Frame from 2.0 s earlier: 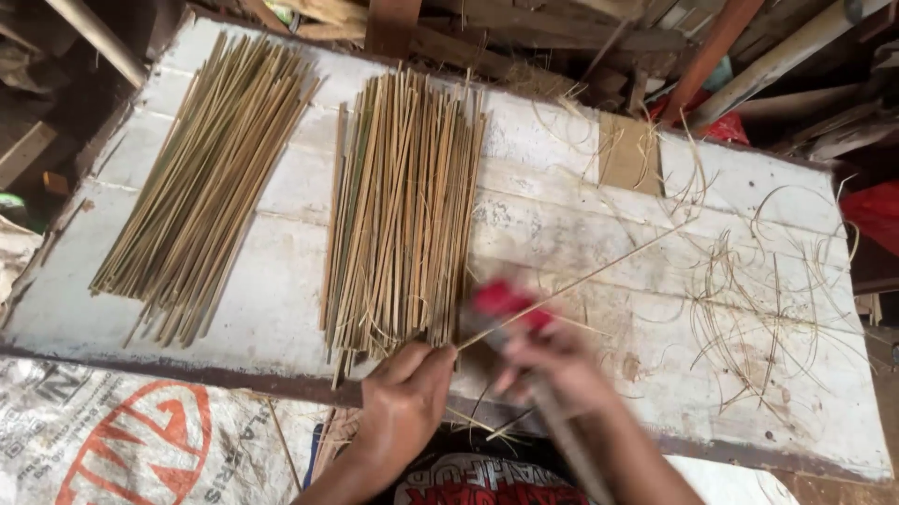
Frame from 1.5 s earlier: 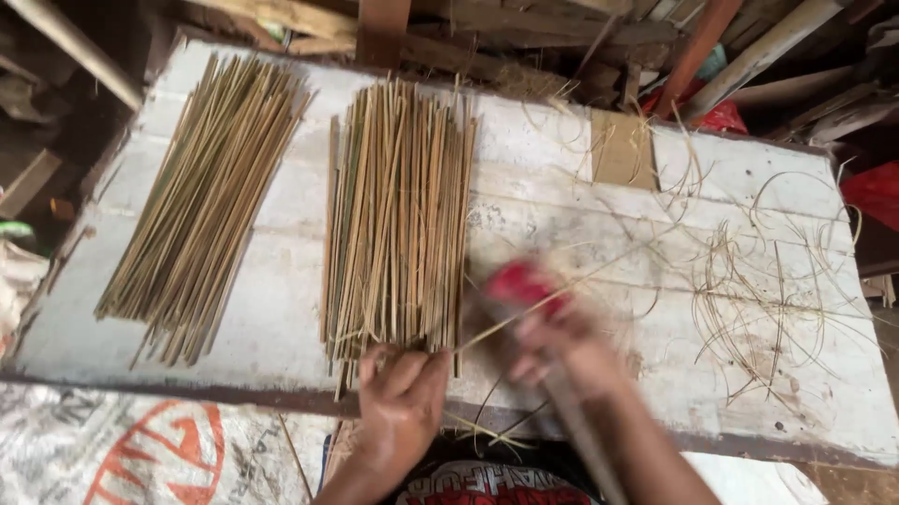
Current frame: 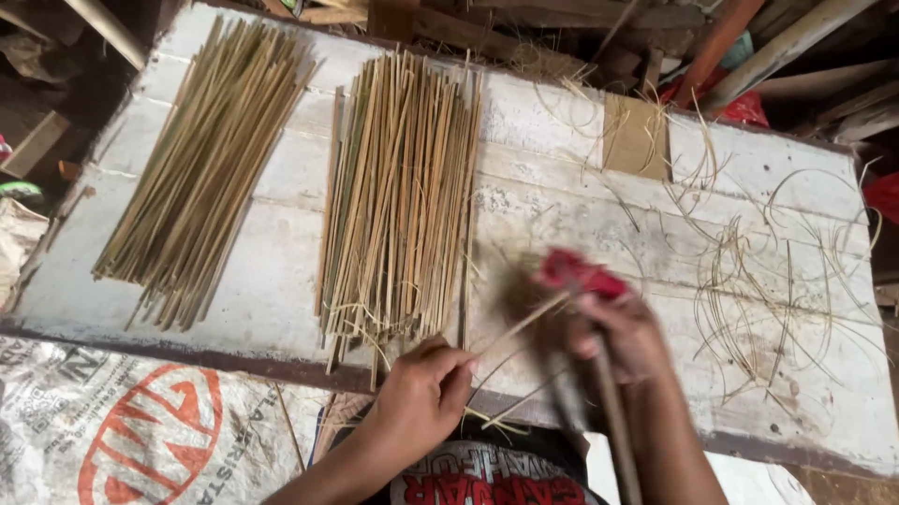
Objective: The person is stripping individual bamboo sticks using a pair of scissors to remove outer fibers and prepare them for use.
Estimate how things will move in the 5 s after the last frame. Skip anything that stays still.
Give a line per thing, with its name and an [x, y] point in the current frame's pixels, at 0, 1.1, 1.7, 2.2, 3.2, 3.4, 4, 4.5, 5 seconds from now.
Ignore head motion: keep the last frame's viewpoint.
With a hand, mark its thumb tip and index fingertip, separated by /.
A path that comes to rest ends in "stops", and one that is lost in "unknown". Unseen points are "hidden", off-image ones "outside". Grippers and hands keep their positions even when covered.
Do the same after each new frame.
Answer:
long-handled knife: [604, 372] [647, 365] [627, 370] [664, 377] [794, 397] [776, 400] [597, 382] [678, 379] [647, 381]
thin bamboo stick: [513, 331] [208, 228] [507, 293] [559, 293] [729, 276] [751, 315] [568, 306] [545, 317] [554, 313]
tuft of curly bamboo shavings: hidden hidden hidden hidden [673, 62] [660, 98] stops
left hand: [468, 372]/[474, 370] [247, 259]/[301, 240] [508, 364]/[555, 393] unknown
right hand: [581, 302]/[563, 273] [652, 313]/[625, 284] [624, 314]/[599, 283] [668, 322]/[650, 270] [831, 355]/[811, 321] [808, 349]/[776, 317] [573, 324]/[548, 291] [658, 326]/[645, 283] [620, 305]/[615, 258]

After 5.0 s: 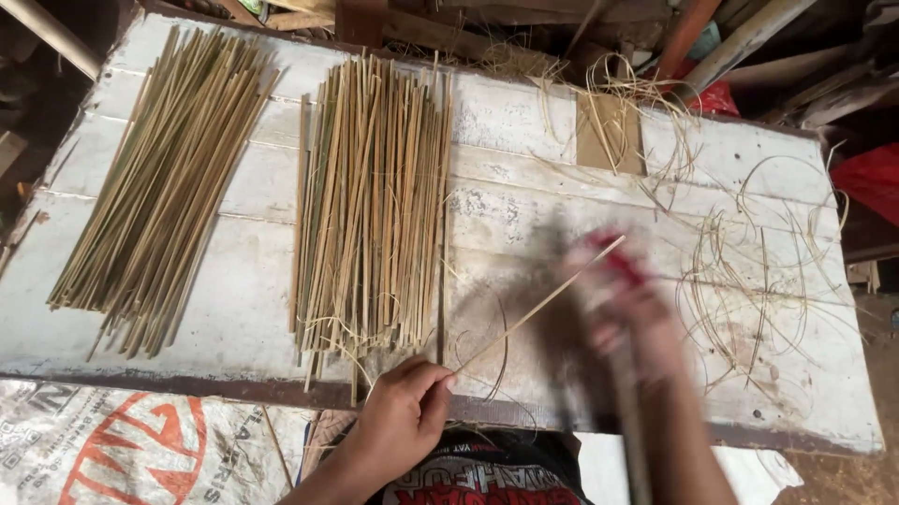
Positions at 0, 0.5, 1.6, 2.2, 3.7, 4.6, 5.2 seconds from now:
long-handled knife: [625, 376] [545, 402] [611, 357] [613, 352] [607, 355] [598, 361] [623, 357]
thin bamboo stick: [531, 313] [536, 298] [529, 311] [531, 308] [449, 352] [439, 346] [437, 344]
left hand: [450, 383]/[452, 385] [452, 388]/[471, 362] [448, 390]/[472, 366] [446, 389]/[472, 375] [437, 361]/[441, 362] [432, 347]/[434, 358] [414, 360]/[421, 382]
right hand: [595, 302]/[589, 254] [532, 341]/[511, 302] [575, 280]/[556, 257] [577, 280]/[566, 246] [575, 292]/[552, 263] [569, 305]/[556, 258] [599, 289]/[593, 255]

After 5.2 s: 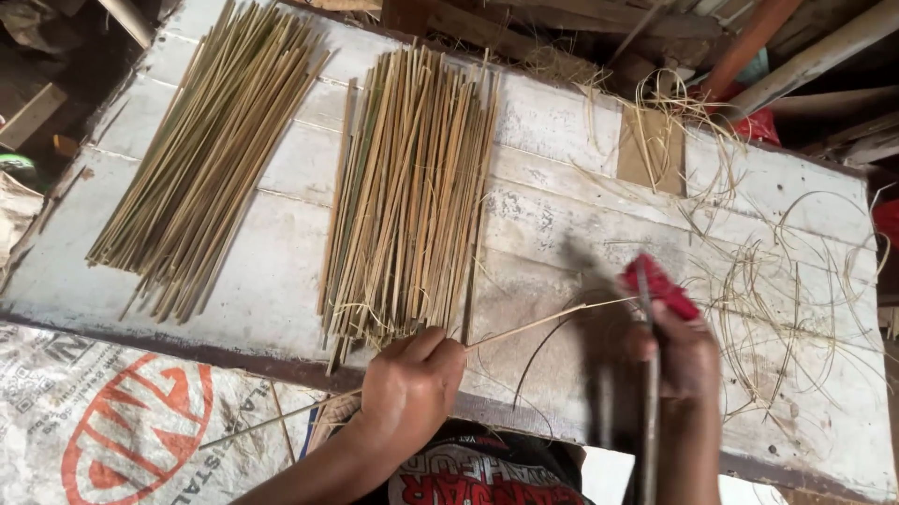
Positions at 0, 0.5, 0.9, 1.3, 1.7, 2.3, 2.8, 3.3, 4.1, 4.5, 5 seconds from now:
long-handled knife: [653, 379] [599, 390] [653, 393] [611, 389] [594, 418] [545, 409] [588, 404] [582, 385] [456, 244] [487, 243] [637, 375]
thin bamboo stick: [466, 346] [491, 354] [488, 229] [544, 300] [537, 330] [580, 298] [576, 286] [510, 324] [206, 176] hidden hidden
left hand: [442, 360]/[448, 383] [476, 350]/[473, 376] [439, 231]/[438, 231] [499, 351]/[509, 341] [470, 374]/[468, 397] [475, 362]/[479, 364] [458, 366]/[464, 375] [394, 406]/[403, 413] [212, 242]/[204, 245] [212, 195]/[142, 159] [316, 208]/[271, 194]
right hand: [635, 308]/[630, 272] [589, 329]/[570, 315] [655, 344]/[638, 291] [639, 306]/[567, 272] [566, 347]/[546, 310] [533, 345]/[502, 308] [566, 333]/[549, 287] [553, 319]/[545, 325] [390, 153]/[390, 151] [440, 176]/[422, 164] [641, 325]/[628, 317]

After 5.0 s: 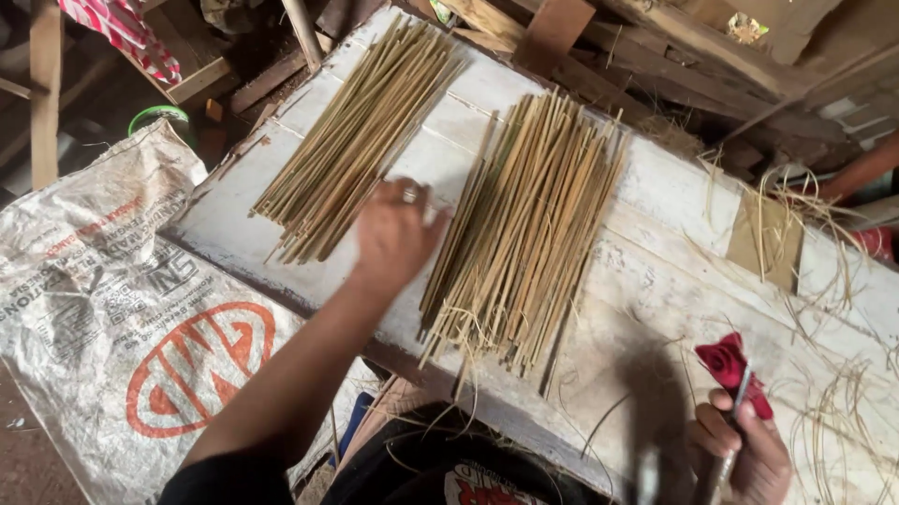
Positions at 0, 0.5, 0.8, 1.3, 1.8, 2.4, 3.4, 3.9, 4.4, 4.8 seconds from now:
long-handled knife: [728, 456] [703, 448] [702, 461] [710, 486] [801, 501] [728, 492] [633, 481] [622, 457] [619, 464] [637, 465]
thin bamboo stick: [461, 210] [499, 152] [534, 170] [692, 371] [656, 372] [677, 363] [658, 368] [657, 369] [659, 374] [655, 361]
left hand: [445, 213]/[406, 191] [469, 214]/[476, 208] [498, 253]/[499, 251] [579, 398]/[590, 390] [554, 407]/[565, 396] [575, 404]/[569, 411] [557, 423]/[575, 418] [571, 414]/[578, 404] [566, 412]/[580, 404] [558, 403]/[562, 401]
right hand: [742, 408]/[728, 395] [712, 408]/[696, 385] [706, 421]/[695, 396] [709, 400]/[682, 351] [820, 378]/[812, 342] [766, 379]/[752, 352] [656, 388]/[658, 378] [622, 402]/[616, 359] [603, 408]/[582, 393] [651, 387]/[646, 359]

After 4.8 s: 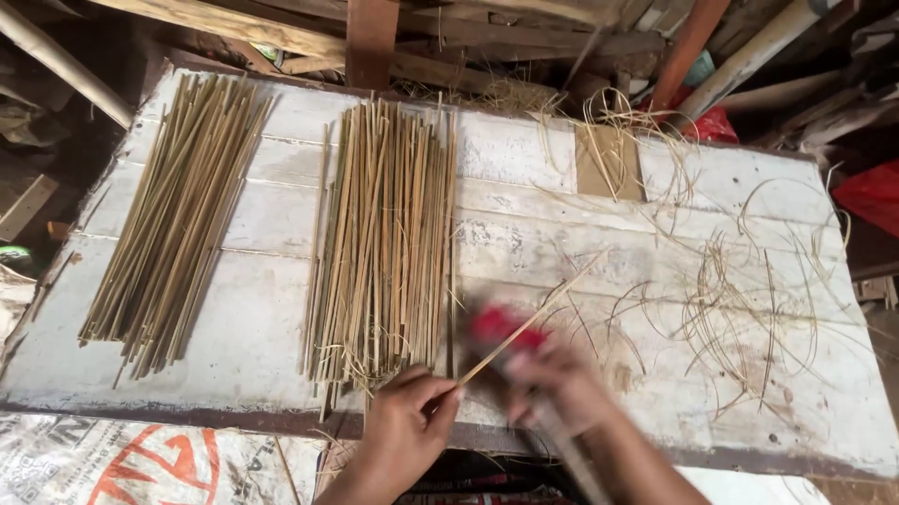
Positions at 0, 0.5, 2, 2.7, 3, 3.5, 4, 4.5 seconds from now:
long-handled knife: [553, 421] [520, 411] [597, 385] [541, 422] [536, 436] [616, 398] [623, 407] [617, 401]
thin bamboo stick: [527, 323] [484, 338] [479, 358] [465, 371] [472, 376] [477, 388] [362, 280] [499, 337]
left hand: [455, 399]/[459, 395] [446, 379]/[450, 378] [431, 380]/[431, 381] [454, 387]/[454, 355] [461, 391]/[467, 388] [471, 397]/[475, 401] [406, 333]/[411, 318] [368, 393]/[366, 346]
right hand: [541, 344]/[534, 319] [498, 367]/[482, 353] [561, 310]/[543, 295] [521, 351]/[517, 354] [513, 368]/[494, 350] [581, 327]/[568, 277] [623, 350]/[584, 321] [599, 337]/[574, 331]

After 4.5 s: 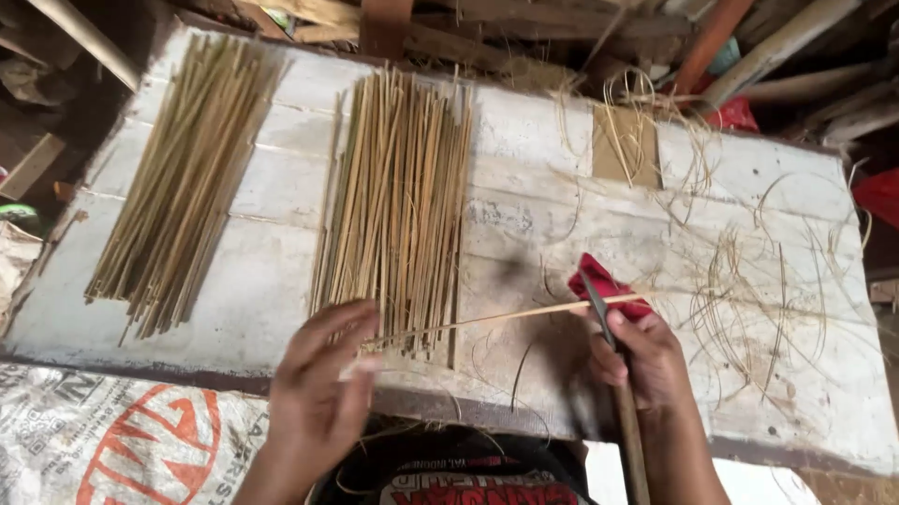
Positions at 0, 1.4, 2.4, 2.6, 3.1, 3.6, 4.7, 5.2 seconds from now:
long-handled knife: [622, 386] [632, 362] [549, 409] [662, 356] [645, 352] [548, 424] [632, 361] [580, 380]
thin bamboo stick: [506, 317] [529, 322] [525, 322] [521, 332] [522, 318] [520, 321] [525, 319] [492, 337]
left hand: [375, 363]/[375, 316] [461, 382]/[463, 391] [460, 386]/[469, 381] [449, 398]/[456, 398] [456, 388]/[465, 390] [458, 394]/[479, 362] [444, 393]/[467, 382] [430, 389]/[450, 373]
right hand: [609, 322]/[583, 315] [602, 274]/[586, 261] [519, 351]/[511, 342] [629, 269]/[618, 263] [609, 280]/[598, 237] [527, 339]/[512, 305] [596, 283]/[582, 242] [544, 325]/[530, 309]

